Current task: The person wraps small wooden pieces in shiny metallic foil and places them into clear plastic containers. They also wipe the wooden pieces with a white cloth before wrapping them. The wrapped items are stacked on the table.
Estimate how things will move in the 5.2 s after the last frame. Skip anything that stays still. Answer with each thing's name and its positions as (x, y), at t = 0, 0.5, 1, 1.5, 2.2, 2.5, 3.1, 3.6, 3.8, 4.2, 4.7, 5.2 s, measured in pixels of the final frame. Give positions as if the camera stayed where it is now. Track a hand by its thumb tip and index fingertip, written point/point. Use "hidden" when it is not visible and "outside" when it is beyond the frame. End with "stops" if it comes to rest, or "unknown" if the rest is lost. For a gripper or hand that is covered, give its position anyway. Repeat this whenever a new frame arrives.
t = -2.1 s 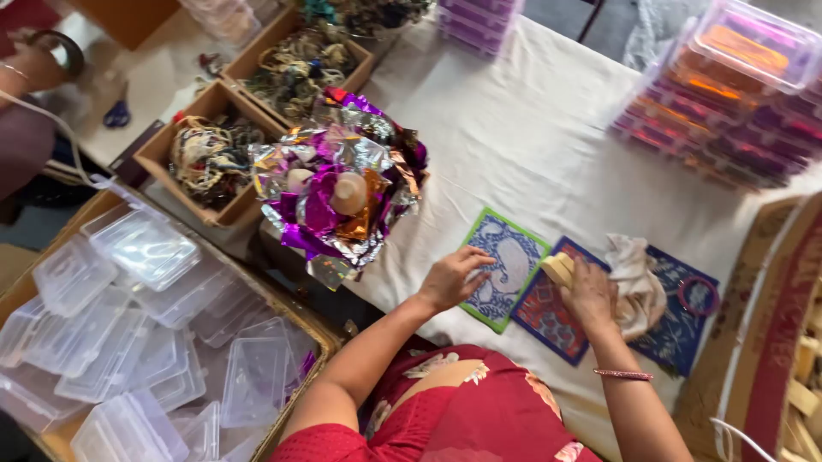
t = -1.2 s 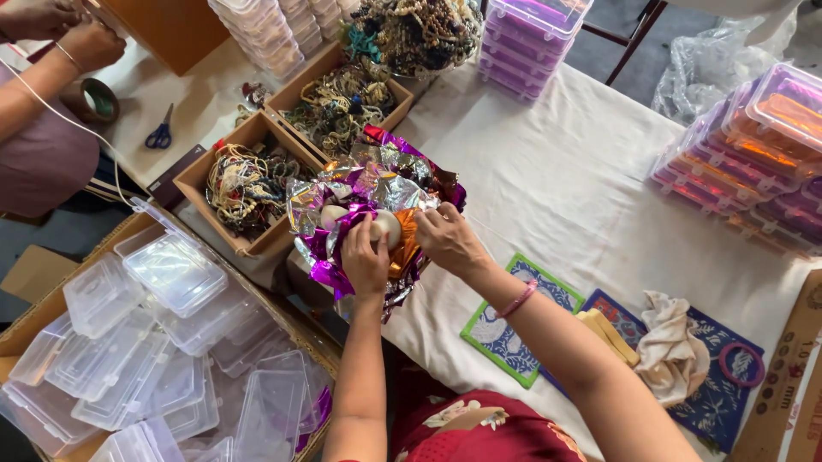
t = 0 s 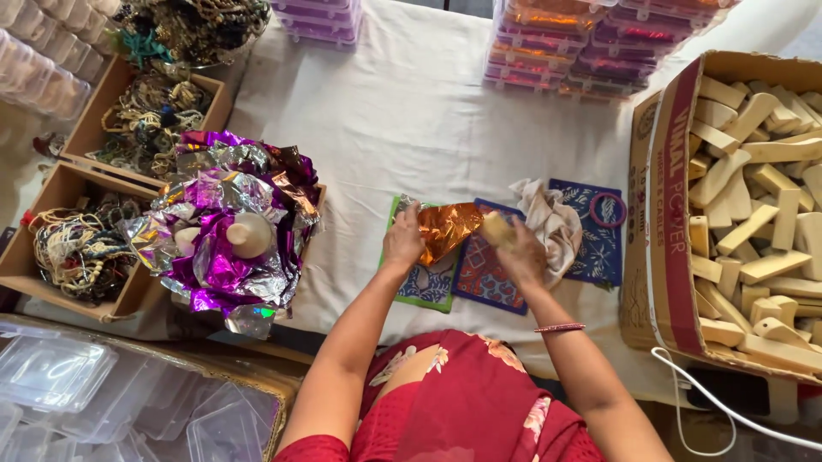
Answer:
orange and silver foil sheet: (444, 228) (443, 233) (458, 230) (455, 255) (456, 255) (456, 221) (451, 227) (453, 219) (454, 219) (452, 209) stops
small stack of wooden pieces: (497, 231) (480, 210) (478, 208) (475, 231) (489, 228) (462, 246) (456, 239) (465, 236) (463, 236) (464, 240) hidden hidden
left hand: (421, 237)/(415, 204) (429, 239)/(425, 222) (460, 254)/(459, 241) (455, 304)/(447, 271) (443, 290)/(456, 226) (434, 252)/(450, 192) (440, 264)/(440, 211) (442, 254)/(455, 232) (444, 256)/(452, 233) (466, 262)/(455, 232) (449, 231)/(446, 227) (449, 229)/(446, 224)
right hand: (496, 248)/(510, 212) (475, 224)/(491, 198) (475, 225)/(489, 196) (470, 243)/(472, 230) (485, 234)/(500, 222) (469, 260)/(466, 229) (464, 257)/(457, 221) (493, 268)/(491, 258) (491, 273)/(490, 263) (484, 246)/(490, 241) (478, 230)/(482, 224) (457, 249)/(456, 230)

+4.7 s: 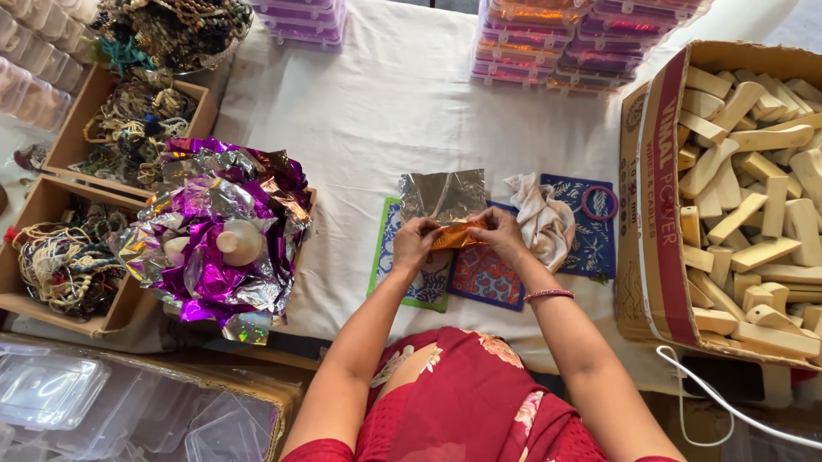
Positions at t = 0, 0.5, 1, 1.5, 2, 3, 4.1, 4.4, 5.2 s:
left hand: (440, 230)/(438, 226) (440, 228)/(437, 223) (387, 215)/(386, 209) (449, 234)/(447, 231) (445, 225)/(443, 228) (441, 241)/(436, 220) (453, 222)/(432, 214) (442, 235)/(435, 214) (440, 237)/(436, 217)
right hand: (469, 229)/(473, 223) (449, 248)/(447, 229) (450, 245)/(448, 227) (467, 235)/(471, 222) (455, 250)/(450, 235) (459, 196)/(455, 182) (455, 234)/(447, 219) (452, 227)/(443, 214) (451, 215)/(449, 210)

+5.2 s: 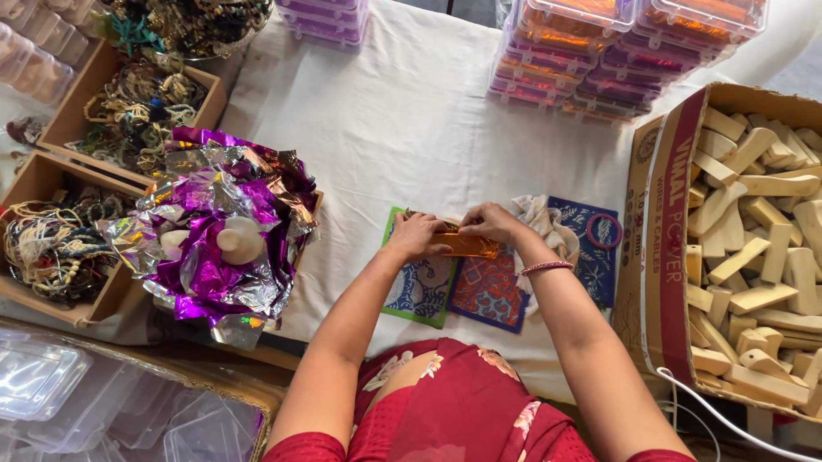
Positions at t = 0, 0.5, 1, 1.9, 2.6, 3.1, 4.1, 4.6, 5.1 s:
orange and silver foil sheet: (459, 241) (458, 241) (452, 243) (447, 247) (443, 246) (429, 246) (427, 252) (469, 241) (475, 245)
clear plastic container: hidden hidden hidden hidden hidden hidden (91, 393) (408, 238) (439, 233)
left hand: (450, 254)/(446, 233) (449, 241)/(444, 229) (447, 242)/(440, 220) (442, 243)/(438, 236) (438, 241)/(439, 235) (381, 291)/(380, 275) (117, 436)/(57, 363) (381, 232)/(406, 220) (449, 275)/(418, 233)
right hand: (462, 232)/(460, 227) (459, 234)/(458, 221) (459, 237)/(467, 233) (465, 250)/(467, 236) (454, 266)/(444, 233) (450, 262)/(443, 236) (448, 266)/(442, 239) (470, 250)/(482, 231) (485, 250)/(481, 239)

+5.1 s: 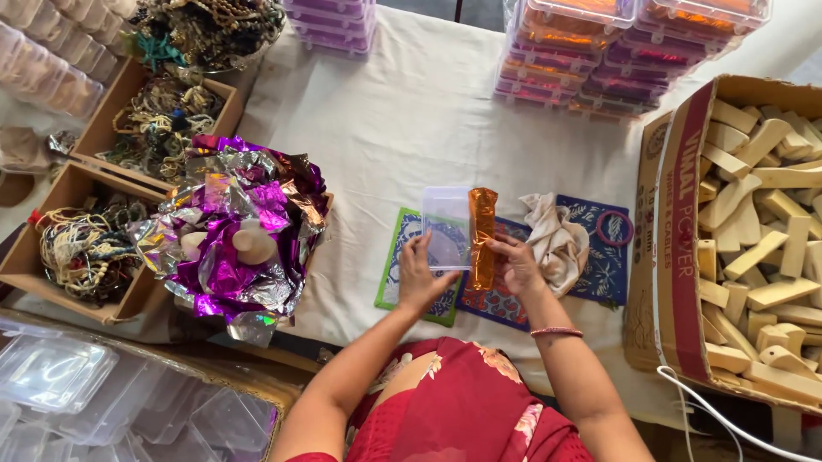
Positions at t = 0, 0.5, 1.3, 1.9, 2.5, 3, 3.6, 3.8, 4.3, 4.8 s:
orange and silver foil sheet: (482, 239) (447, 253) (462, 168) (441, 219) (436, 220) (440, 221) (487, 152) (518, 130) stops
clear plastic container: (446, 228) (449, 223) (440, 230) (445, 214) (444, 223) (439, 218) (487, 159) (518, 136) stops
left hand: (457, 269)/(426, 229) (453, 266)/(434, 236) (428, 276)/(406, 210) (437, 260)/(404, 202) (425, 232)/(429, 218) (443, 260)/(444, 246) (437, 267)/(427, 231) (436, 266)/(426, 232) (433, 264)/(424, 233) (427, 259)/(416, 229)
right hand: (491, 243)/(488, 233) (458, 259)/(454, 246) (467, 185)/(465, 165) (455, 227)/(447, 209) (451, 230)/(438, 206) (453, 229)/(469, 197) (494, 185)/(490, 180) (521, 162)/(519, 157) (616, 185)/(647, 159) (708, 295)/(719, 272)

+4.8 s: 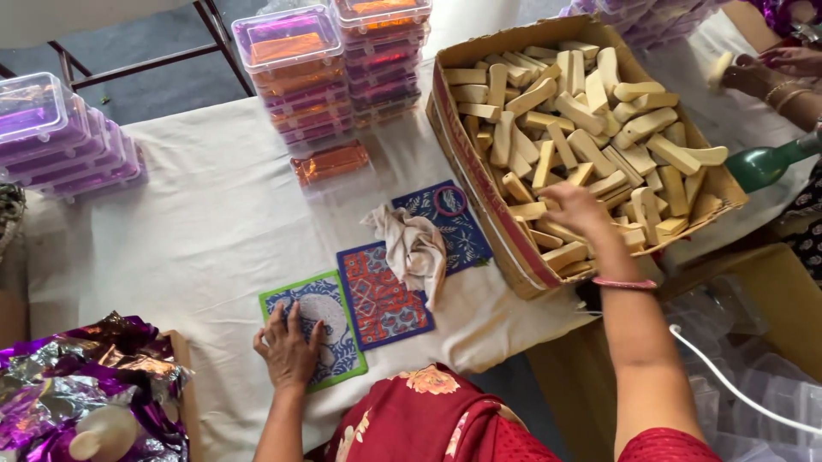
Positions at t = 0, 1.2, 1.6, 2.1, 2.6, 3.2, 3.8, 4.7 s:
white cloth: (411, 250) (411, 250) (388, 255) (354, 296) (349, 299) (296, 349) (315, 329) (353, 319)
pale wooden piece: hidden (352, 283) (327, 297) (350, 313) (338, 311) hidden hidden hidden
left hand: (320, 324)/(293, 304) (338, 267)/(341, 266) (317, 276)/(327, 271) (347, 281)/(360, 273) (342, 283)/(343, 267) (346, 290)/(356, 279) (355, 288)/(371, 288) (326, 304)/(317, 294)
right hand: (543, 215)/(540, 193) (358, 291)/(354, 278) (405, 254)/(395, 248) (360, 245)/(361, 244) (364, 258)/(363, 259) (310, 352)/(308, 324) (333, 306)/(334, 295) (350, 319)/(341, 285)

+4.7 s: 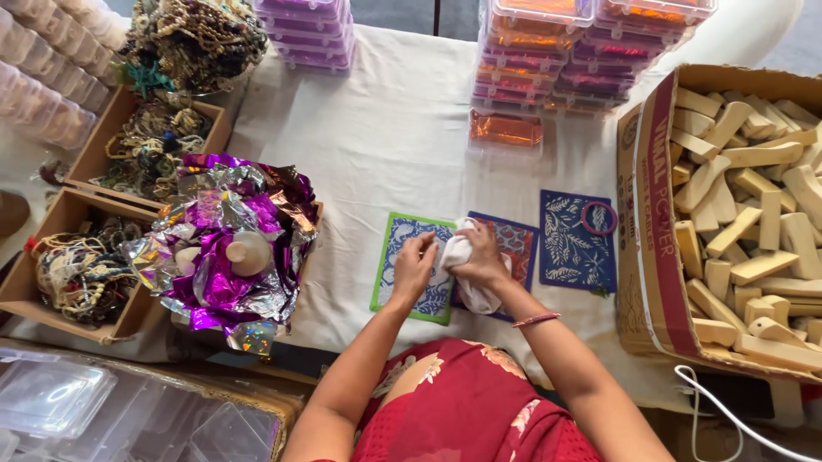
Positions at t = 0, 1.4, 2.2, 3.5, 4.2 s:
white cloth: (467, 266) (469, 240) (472, 260) (474, 231) (473, 224)
left hand: (434, 244)/(430, 232) (461, 252)/(476, 251) (420, 260)/(402, 231) (464, 247)/(476, 240) (454, 239)/(467, 228)
right hand: (449, 268)/(457, 234) (454, 246)/(453, 234) (481, 258)/(477, 237) (477, 217)/(478, 212) (461, 234)/(461, 206)

